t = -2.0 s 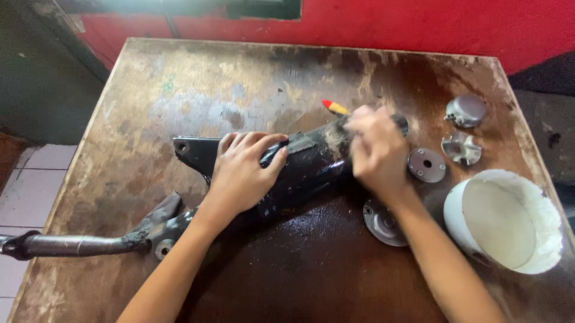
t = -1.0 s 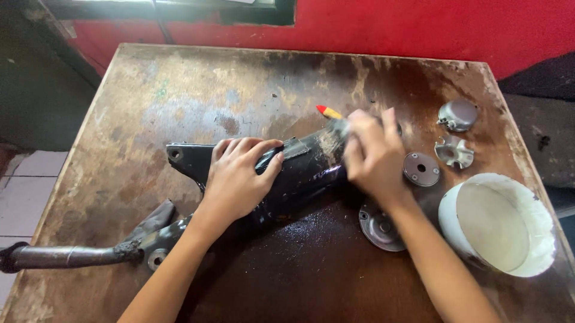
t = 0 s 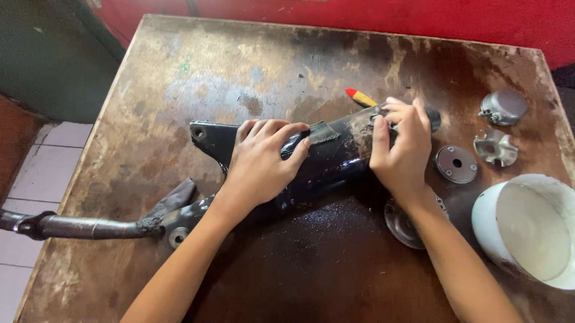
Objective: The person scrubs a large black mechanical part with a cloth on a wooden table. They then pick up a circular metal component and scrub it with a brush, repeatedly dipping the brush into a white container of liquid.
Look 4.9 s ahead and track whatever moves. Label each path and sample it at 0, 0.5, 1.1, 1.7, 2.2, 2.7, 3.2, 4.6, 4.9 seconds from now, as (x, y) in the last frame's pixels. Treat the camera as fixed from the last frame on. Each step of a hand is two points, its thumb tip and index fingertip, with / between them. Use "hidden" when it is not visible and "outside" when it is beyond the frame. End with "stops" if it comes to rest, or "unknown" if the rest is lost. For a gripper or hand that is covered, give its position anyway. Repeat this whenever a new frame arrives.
crumpled gray patterned cloth: (381, 120) (347, 160) (349, 160) (340, 156) (384, 110) (333, 162) (300, 153) (328, 135) (309, 137)
left hand: (307, 144)/(304, 127) (308, 145)/(305, 129) (311, 146)/(307, 128) (309, 145)/(306, 128) (308, 146)/(305, 130) (304, 142)/(303, 128) (287, 125)/(287, 100) (293, 125)/(277, 92) (289, 125)/(276, 91)
right hand: (373, 122)/(378, 126) (347, 160)/(349, 147) (350, 159)/(352, 144) (346, 146)/(351, 136) (387, 105)/(388, 108) (327, 158)/(330, 144) (315, 141)/(316, 136) (330, 128)/(328, 122) (315, 129)/(317, 127)

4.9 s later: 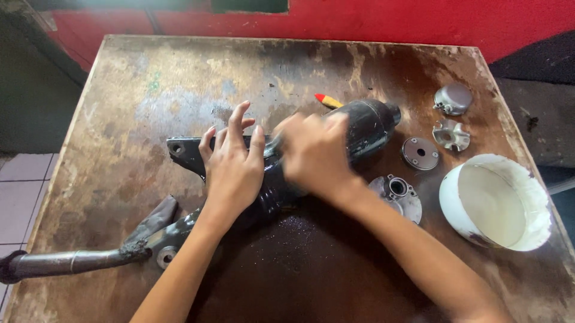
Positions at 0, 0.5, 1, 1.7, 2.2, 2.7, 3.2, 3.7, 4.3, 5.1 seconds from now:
black motorcycle exhaust muffler: (279, 178) (281, 179) (278, 173) (278, 176) (274, 180) (277, 178) (281, 179) (280, 178) (277, 177) (252, 169)
crumpled gray patterned cloth: (279, 144) (296, 145) (316, 121) (322, 105) (280, 161) (332, 111) (311, 146) (325, 135) (289, 164) (451, 189)
left hand: (258, 134)/(242, 103) (267, 139)/(254, 112) (269, 136)/(259, 116) (270, 137)/(260, 118) (268, 139)/(263, 122) (268, 139)/(262, 123) (271, 142)/(264, 125) (274, 140)/(266, 123) (276, 139)/(275, 132) (259, 131)/(256, 123)
right hand: (284, 135)/(285, 133) (297, 138)/(299, 125) (316, 112)/(328, 118) (315, 97)/(325, 105) (281, 164)/(286, 155) (325, 102)/(326, 102) (310, 135)/(319, 136) (329, 122)/(333, 123) (288, 163)/(296, 157) (453, 158)/(455, 165)

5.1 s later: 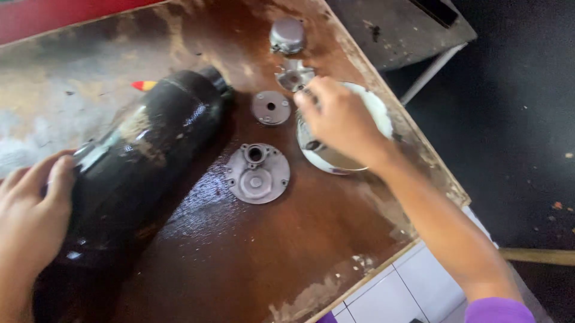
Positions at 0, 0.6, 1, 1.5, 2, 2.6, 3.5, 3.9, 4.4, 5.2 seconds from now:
black motorcycle exhaust muffler: (94, 206) (114, 209) (115, 214) (114, 208) (108, 215) (112, 221) (109, 214) (105, 219) (113, 207) (133, 207)
crumpled gray patterned cloth: (311, 135) (311, 95) (130, 180) (149, 90) (73, 236) (132, 159) (148, 135) (139, 174) (152, 105) (65, 218)
left hand: (72, 163)/(72, 152) (81, 157)/(78, 152) (69, 168)/(76, 161) (78, 166)/(79, 159) (46, 163)/(50, 140) (33, 166)/(40, 138) (22, 166)/(43, 139) (35, 169)/(49, 144) (70, 167)/(90, 158) (41, 184)/(47, 186)
right hand: (298, 104)/(307, 109) (296, 71)/(306, 74) (126, 174)/(115, 164) (132, 110)/(143, 110) (79, 210)/(63, 205) (119, 143)/(123, 133) (147, 128)/(142, 121) (142, 163)/(146, 150) (150, 119)/(154, 121) (69, 199)/(82, 186)

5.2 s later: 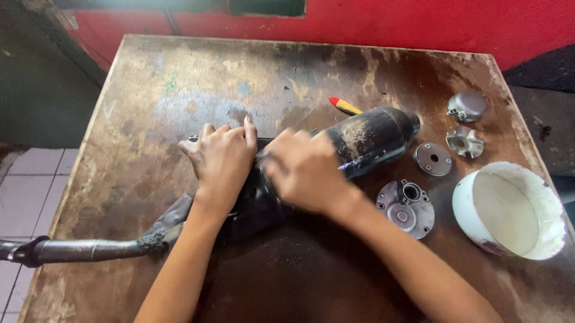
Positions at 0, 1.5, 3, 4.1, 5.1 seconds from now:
black motorcycle exhaust muffler: (283, 178) (306, 183) (302, 177) (300, 183) (287, 175)
crumpled gray patterned cloth: (263, 163) (358, 136) (370, 137) (330, 172) (355, 163)
left hand: (245, 133)/(240, 136) (315, 142)/(302, 137) (308, 139)/(296, 142) (312, 142)/(299, 142) (191, 243)/(192, 186)
right hand: (275, 151)/(281, 147) (357, 136)/(363, 136) (361, 142)/(371, 136) (338, 166)/(341, 154) (339, 189)/(353, 154)

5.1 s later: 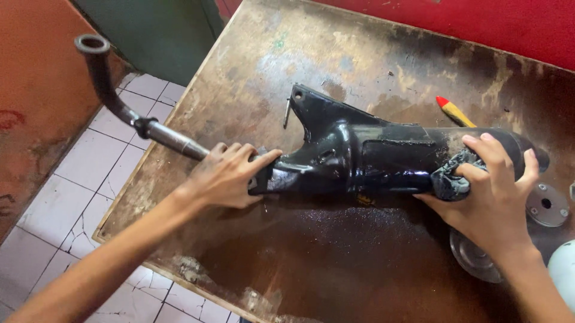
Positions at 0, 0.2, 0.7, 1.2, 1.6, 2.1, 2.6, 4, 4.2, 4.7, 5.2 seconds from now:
black motorcycle exhaust muffler: (377, 163) (383, 148) (394, 92) (390, 81) (388, 75) (397, 76) stops
crumpled gray patterned cloth: (456, 176) (457, 169) (452, 119) (443, 104) (448, 93) (272, 117) (277, 131) (264, 131) stops
yellow brush with red tip: (458, 115) (458, 115) (458, 115) (458, 115) (458, 115) (458, 115) (458, 115) outside outside (539, 173) (438, 193)
large round silver metal cover: (481, 251) (481, 251) (481, 251) (481, 251) (481, 251) (481, 251) (481, 251) (499, 207) (475, 186) (418, 161) (400, 149)
left hand: (261, 197)/(278, 146) (248, 152)/(285, 121) (276, 95)/(306, 65) (274, 87)/(308, 52) (276, 94)/(300, 52) (267, 117)/(270, 105) (277, 126)/(282, 107) (507, 233)/(487, 172) (466, 167)/(482, 166) (405, 134)/(433, 124) (379, 126)/(412, 117)
right hand: (424, 198)/(460, 165) (420, 188)/(462, 157) (416, 137)/(463, 107) (414, 128)/(453, 94) (427, 106)/(452, 94) (271, 126)/(276, 105) (443, 148)/(446, 150) outside outside (477, 155)/(496, 159) (413, 168)/(411, 159)

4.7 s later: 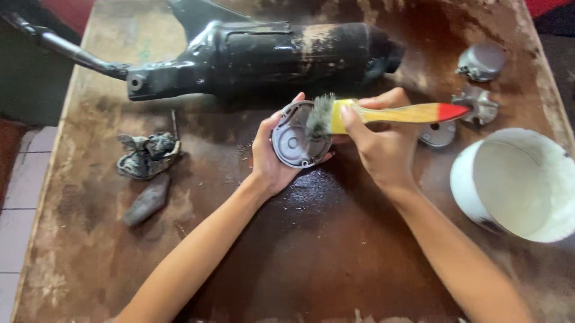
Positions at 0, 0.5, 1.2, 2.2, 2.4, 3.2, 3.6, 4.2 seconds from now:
yellow brush with red tip: (382, 115) (319, 166) (345, 143) (355, 139) (356, 138) (338, 151) (338, 151) (333, 166)
large round silver metal cover: (301, 135) (280, 127) (276, 128) (273, 128) (274, 129) (285, 132) (290, 135) (291, 135)
left hand: (276, 113)/(305, 93) (253, 112)/(286, 92) (247, 114)/(274, 91) (243, 115)/(273, 92) (244, 115)/(275, 92) (260, 112)/(288, 95) (268, 113)/(296, 97) (266, 113)/(292, 97)
right hand: (344, 111)/(361, 110) (299, 143)/(292, 135) (326, 123)/(323, 120) (337, 125)/(329, 124) (330, 129)/(324, 130) (302, 144)/(304, 138) (322, 122)/(326, 112) (310, 139)/(316, 124)

